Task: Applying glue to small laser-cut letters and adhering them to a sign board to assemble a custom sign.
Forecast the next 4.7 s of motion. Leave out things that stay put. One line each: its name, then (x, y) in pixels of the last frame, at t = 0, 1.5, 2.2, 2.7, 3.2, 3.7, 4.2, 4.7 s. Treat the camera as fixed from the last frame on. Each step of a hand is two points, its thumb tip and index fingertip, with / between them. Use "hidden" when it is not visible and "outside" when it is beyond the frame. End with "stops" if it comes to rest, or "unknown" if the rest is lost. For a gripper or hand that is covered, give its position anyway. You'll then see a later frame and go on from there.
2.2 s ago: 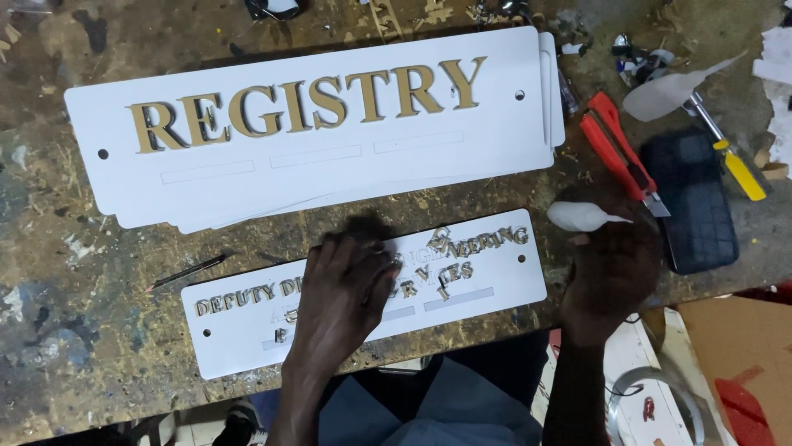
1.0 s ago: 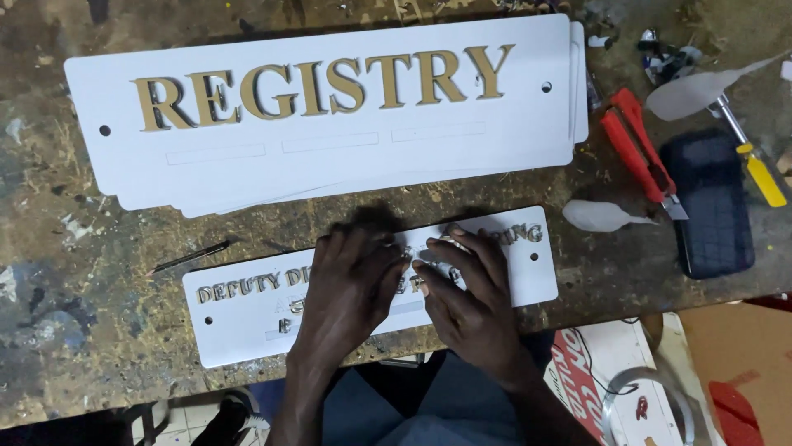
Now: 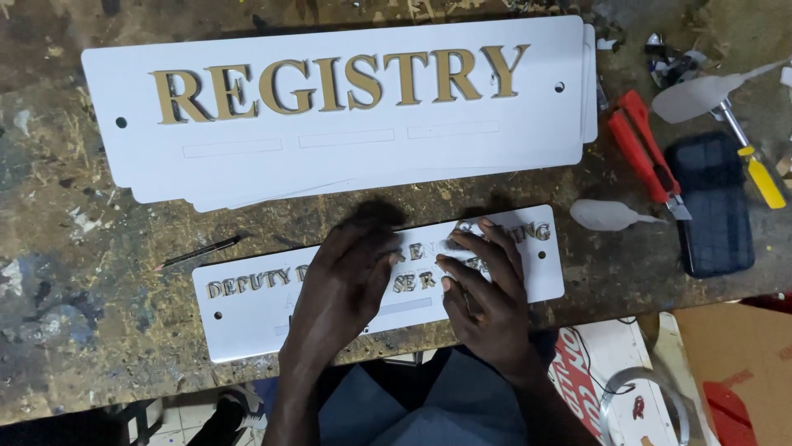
small translucent glue bottle: (606, 216) (606, 216) (599, 213) (605, 245) (508, 269) (498, 271) stops
small gold letter N: (460, 238) (460, 238) (455, 235) (422, 281) (396, 286) (399, 282) stops
left hand: (391, 258)/(400, 240) (399, 287)/(400, 273) (469, 253)/(451, 237) (425, 287)/(415, 273) (399, 302)/(389, 285) (397, 294)/(389, 280) stops
right hand: (447, 278)/(438, 258) (606, 259)/(613, 252) (568, 236)/(617, 216) (601, 258)/(627, 227) (501, 281)/(514, 263) (487, 279)/(502, 262) stops

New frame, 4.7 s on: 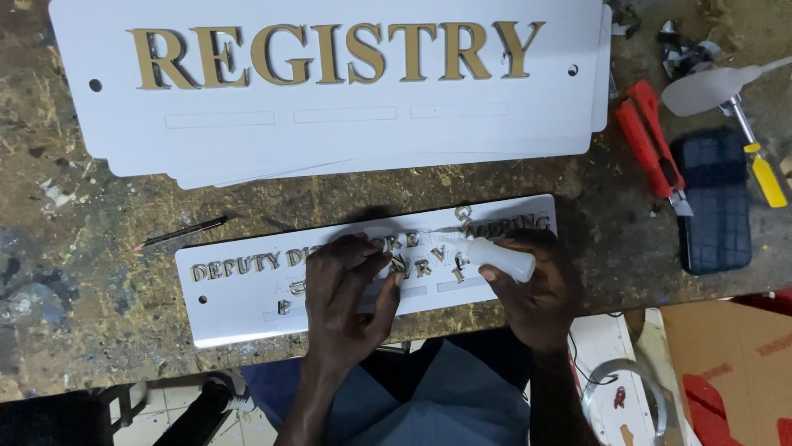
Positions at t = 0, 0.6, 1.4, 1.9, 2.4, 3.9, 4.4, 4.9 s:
small translucent glue bottle: (497, 258) (509, 262) (503, 260) (501, 261) (562, 255) stops
small gold letter N: (398, 265) (400, 267) (398, 265) (398, 265) (419, 243) (430, 237) stops
left hand: (398, 278)/(390, 258) (397, 280)/(391, 259) (396, 279)/(389, 259) (396, 276)/(387, 257) (421, 262)/(412, 244) (427, 250)/(421, 232) stops
right hand: (487, 268)/(502, 252) (499, 270)/(513, 255) (491, 271)/(507, 252) (490, 270)/(504, 251) (554, 268)/(565, 252) (558, 267)/(577, 245) stops

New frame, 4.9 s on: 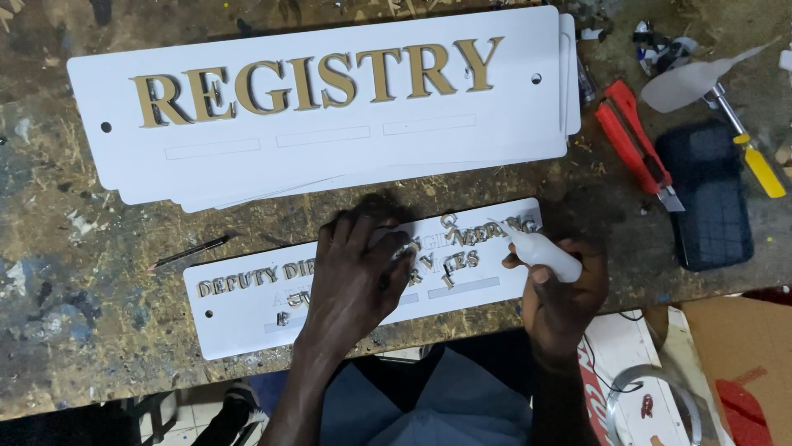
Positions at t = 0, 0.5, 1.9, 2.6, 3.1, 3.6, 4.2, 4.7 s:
left hand: (408, 261)/(408, 244) (411, 258)/(408, 242) (410, 259)/(407, 244) (407, 266)/(404, 241) (397, 266)/(401, 239) (316, 256)/(313, 233) (274, 288)/(270, 271) (327, 289)/(325, 272)
right hand: (540, 268)/(563, 247) (540, 270)/(561, 246) (542, 270)/(561, 245) (540, 271)/(562, 246) (541, 271)/(563, 248) (535, 267)/(560, 243) (524, 261)/(556, 229) (524, 260)/(549, 233)

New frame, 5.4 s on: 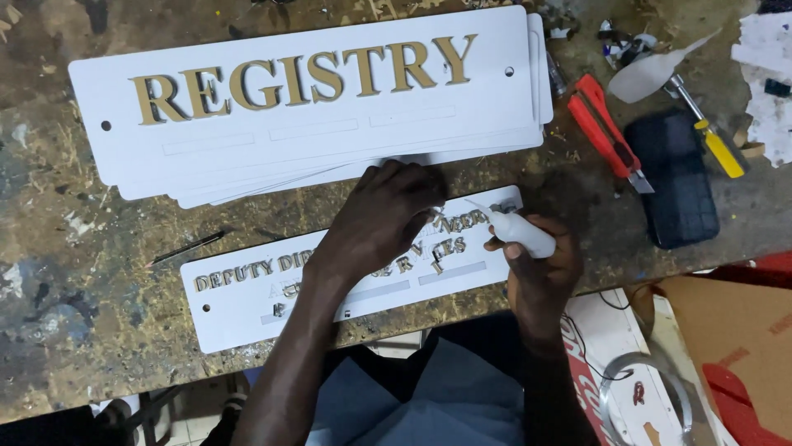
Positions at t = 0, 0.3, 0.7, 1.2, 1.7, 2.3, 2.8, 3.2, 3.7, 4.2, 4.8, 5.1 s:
small translucent glue bottle: (521, 233) (522, 243) (498, 252) (492, 251) (484, 252) (483, 253) (484, 253) (489, 254) (495, 253) (497, 253) (494, 249) (522, 249)
small gold letter G: (438, 209) (389, 211) (255, 290) (287, 281) (288, 276) (291, 274) (292, 274) (292, 273) (292, 274) (293, 274) (294, 274) (305, 286)
left hand: (433, 217)/(444, 206) (392, 222)/(394, 201) (259, 293)/(243, 289) (288, 285)/(273, 276) (287, 281)/(275, 272) (293, 280)/(278, 270) (291, 279)/(280, 268) (292, 279)/(280, 268) (293, 281)/(281, 270) (293, 281)/(280, 270) (294, 279)/(281, 268) (309, 291)/(291, 281)
right hand: (512, 246)/(531, 220) (509, 256)/(530, 230) (487, 262)/(500, 243) (482, 263)/(495, 246) (473, 266)/(489, 245) (472, 264)/(488, 246) (474, 261)/(489, 243) (479, 264)/(492, 247) (485, 262)/(498, 246) (487, 262)/(501, 244) (483, 258)/(499, 240) (505, 261)/(521, 239)

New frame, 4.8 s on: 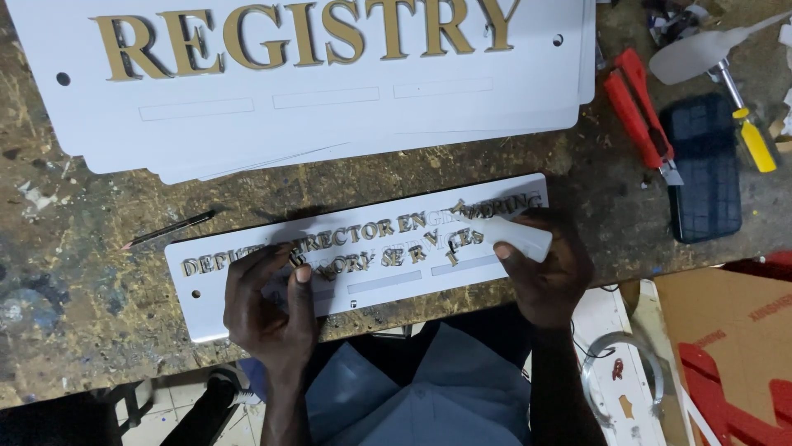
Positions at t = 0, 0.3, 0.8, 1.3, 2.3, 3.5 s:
small translucent glue bottle: (516, 237) (547, 238) (554, 235) stops
small gold letter G: (298, 259) (313, 275) (437, 209) stops
left hand: (301, 268)/(286, 255) (319, 283)/(300, 271) (438, 220)/(430, 207) (445, 222)/(439, 208) (435, 222)/(436, 213) (439, 219)/(437, 206)
right hand: (504, 246)/(520, 227) (531, 251)/(544, 227) (542, 250)/(561, 226) stops

